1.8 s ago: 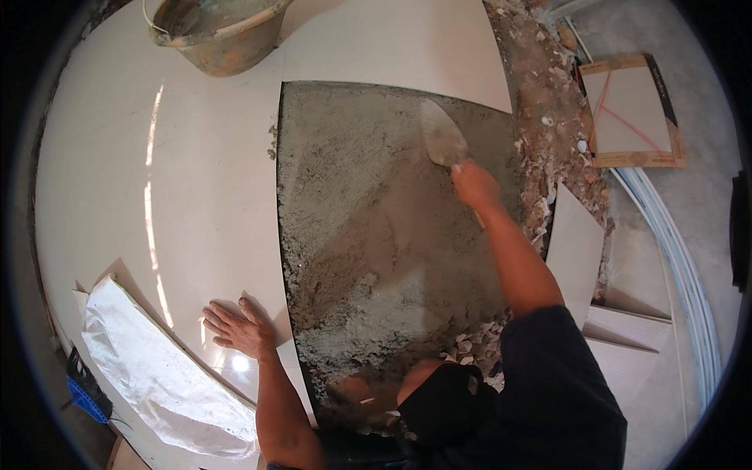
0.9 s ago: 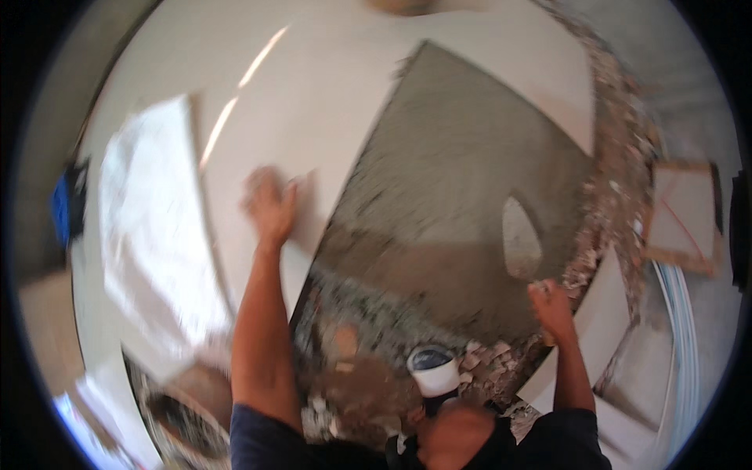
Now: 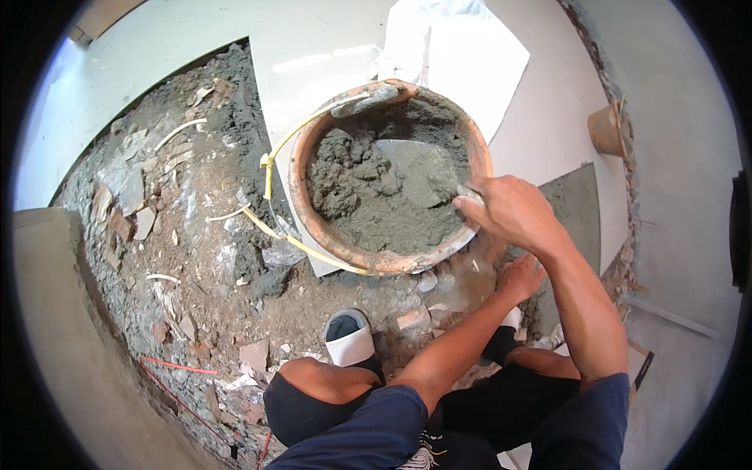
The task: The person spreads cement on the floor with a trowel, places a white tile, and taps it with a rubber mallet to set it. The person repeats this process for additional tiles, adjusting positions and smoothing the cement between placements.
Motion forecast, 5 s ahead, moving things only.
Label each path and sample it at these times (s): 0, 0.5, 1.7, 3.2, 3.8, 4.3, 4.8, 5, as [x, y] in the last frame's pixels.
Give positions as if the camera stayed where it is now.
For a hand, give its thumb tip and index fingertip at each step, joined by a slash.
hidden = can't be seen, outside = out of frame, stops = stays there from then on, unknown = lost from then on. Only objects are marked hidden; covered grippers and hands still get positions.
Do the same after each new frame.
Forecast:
pointed steel trowel with wooden handle: [425, 176] [445, 172] [594, 284] [588, 275] [590, 278] [594, 255] [592, 227] [587, 200]
left hand: [542, 271]/[533, 259] [527, 281]/[520, 272] [531, 147]/[524, 126] [528, 155]/[523, 131] [530, 158]/[523, 134] unknown
right hand: [461, 201]/[475, 191] [483, 204]/[480, 195] [594, 293]/[588, 295] [584, 287]/[584, 289] [589, 286]/[584, 289] [593, 261]/[587, 264] [591, 227]/[584, 227] [586, 200]/[578, 203]

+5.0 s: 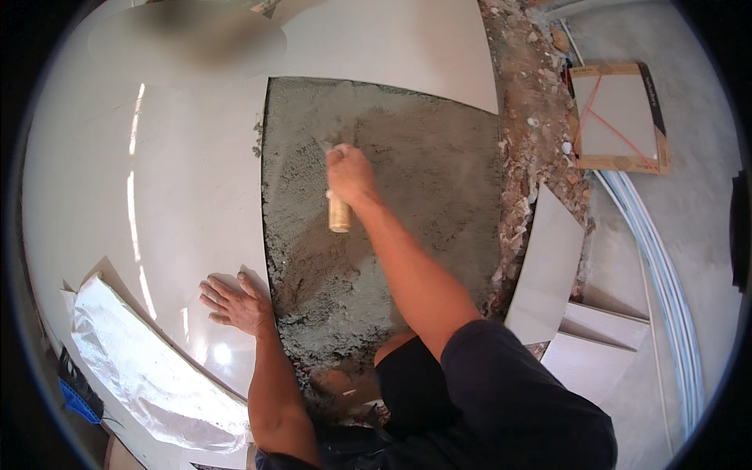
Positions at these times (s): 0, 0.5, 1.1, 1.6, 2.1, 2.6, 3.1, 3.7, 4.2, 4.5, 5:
pointed steel trowel with wooden handle: [340, 132] [297, 134] [400, 133] [474, 143] [466, 130] [389, 96] [487, 124] [309, 209] outside outside outside
right hand: [334, 152]/[338, 155] [306, 161]/[309, 161] [411, 169]/[413, 158] [481, 172]/[483, 164] [484, 168]/[491, 165] [421, 130]/[424, 116] [494, 164]/[505, 151] [352, 243]/[352, 225] outside/[325, 469] outside outside

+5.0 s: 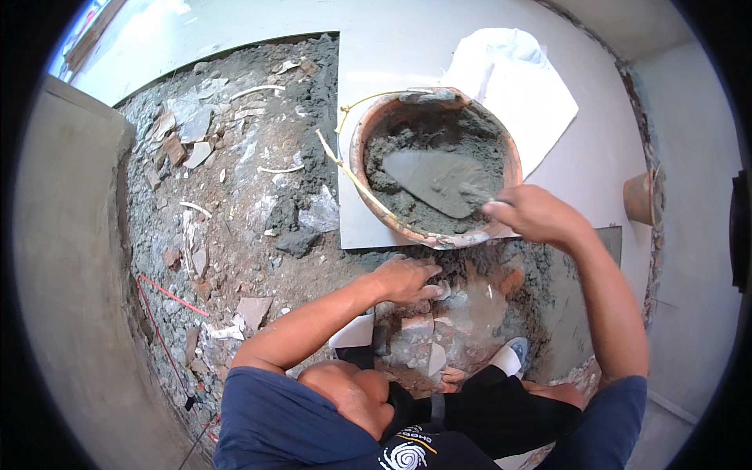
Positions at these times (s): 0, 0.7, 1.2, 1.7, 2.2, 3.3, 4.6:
pointed steel trowel with wooden handle: [444, 183] [441, 200] [501, 191] [542, 346] [552, 405] [586, 378] [609, 289]
left hand: [438, 294]/[435, 268] [436, 265]/[441, 239] [408, 286]/[407, 266] [426, 309]/[434, 288] [506, 298]/[520, 283] [527, 214]/[528, 201] [559, 203]/[555, 180]
right hand: [494, 204]/[508, 209] [482, 213]/[499, 220] [524, 222]/[518, 239] [543, 370]/[531, 375] [543, 418]/[534, 419] [578, 385]/[573, 383] [602, 298]/[598, 301]

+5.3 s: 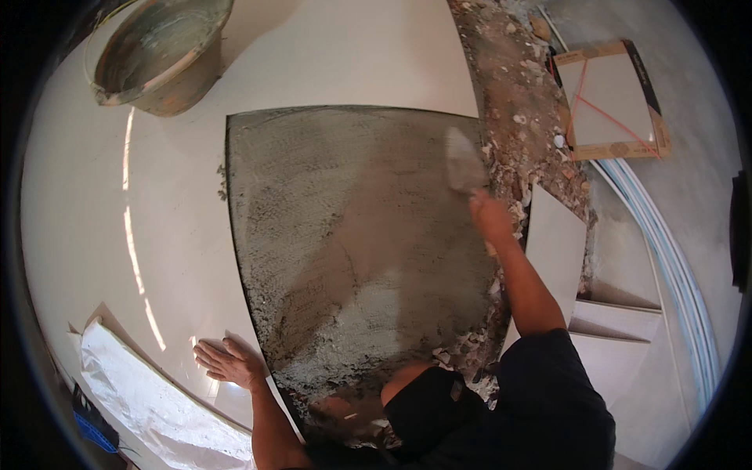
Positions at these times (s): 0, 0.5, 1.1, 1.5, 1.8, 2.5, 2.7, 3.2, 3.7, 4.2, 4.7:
pointed steel trowel with wooden handle: [464, 167] [485, 169] [456, 229] [345, 176] [259, 150] [177, 0] [181, 26] [166, 45] [177, 51] [165, 53] [162, 32]
right hand: [474, 200]/[476, 190] [493, 194]/[487, 198] [472, 272]/[478, 270] [358, 227]/[374, 213] [288, 176]/[307, 176] outside [217, 7]/outside [204, 38]/[215, 25] [191, 49]/[214, 38] [186, 42]/[215, 32] [187, 24]/[214, 14]

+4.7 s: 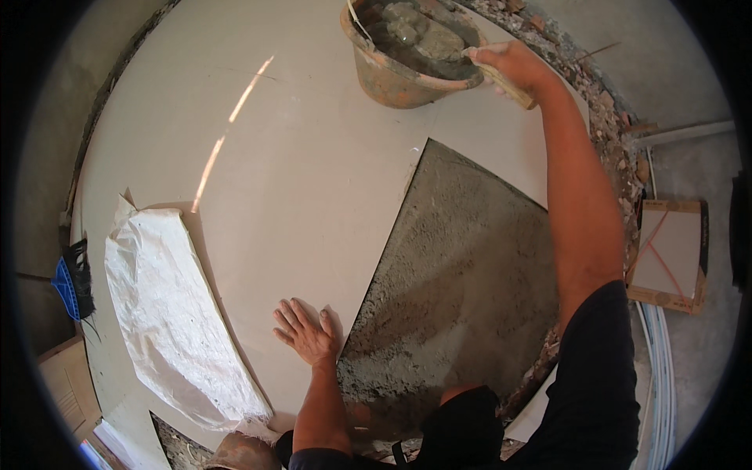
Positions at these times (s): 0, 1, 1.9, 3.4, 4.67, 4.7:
pointed steel trowel with wooden handle: [435, 39] [490, 282] [537, 320] [515, 242] [461, 353] [456, 359]
left hand: [323, 313]/[290, 301] [316, 308]/[284, 297] [313, 306]/[279, 294] [312, 305]/[277, 294] [325, 449]/[313, 435] [325, 450]/[313, 436]
right hand: [468, 57]/[476, 59] [510, 328]/[517, 310] [532, 351]/[539, 340] [520, 273]/[519, 266] [483, 370]/[486, 351] [481, 377]/[483, 357]

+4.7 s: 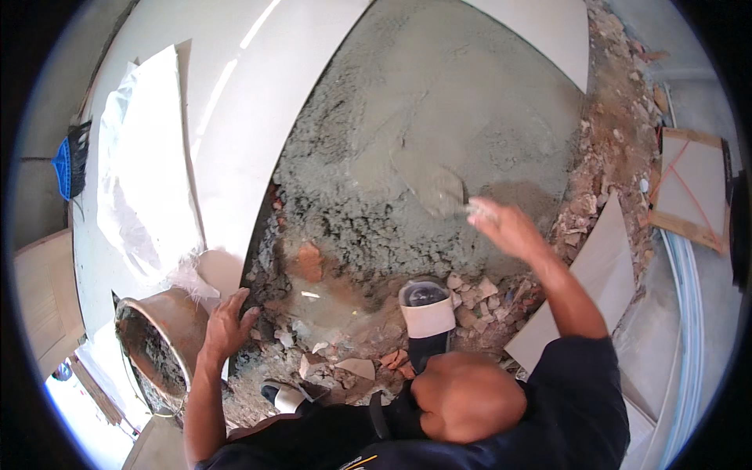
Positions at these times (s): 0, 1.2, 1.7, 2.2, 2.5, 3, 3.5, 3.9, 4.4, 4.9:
pointed steel trowel with wooden handle: [437, 188] [463, 236] [505, 253] [550, 153] [539, 186] [423, 163] [358, 136] [361, 138] [379, 153] [384, 149]
left hand: [254, 311]/[244, 288] [247, 362]/[244, 332] [255, 323]/[251, 298] [240, 307]/[237, 292] [253, 313]/[250, 299] [261, 319]/[254, 304] [266, 335]/[257, 317] [265, 333]/[257, 316] [263, 329]/[254, 309] [255, 324]/[245, 304]
right hand: [473, 214]/[477, 197] [458, 279]/[469, 257] [496, 292]/[508, 273] [557, 192]/[562, 182] [557, 222]/[557, 211] [474, 187]/[473, 166] [409, 148]/[410, 135] [412, 161]/[418, 151] [433, 189]/[441, 169] [448, 197]/[451, 177]

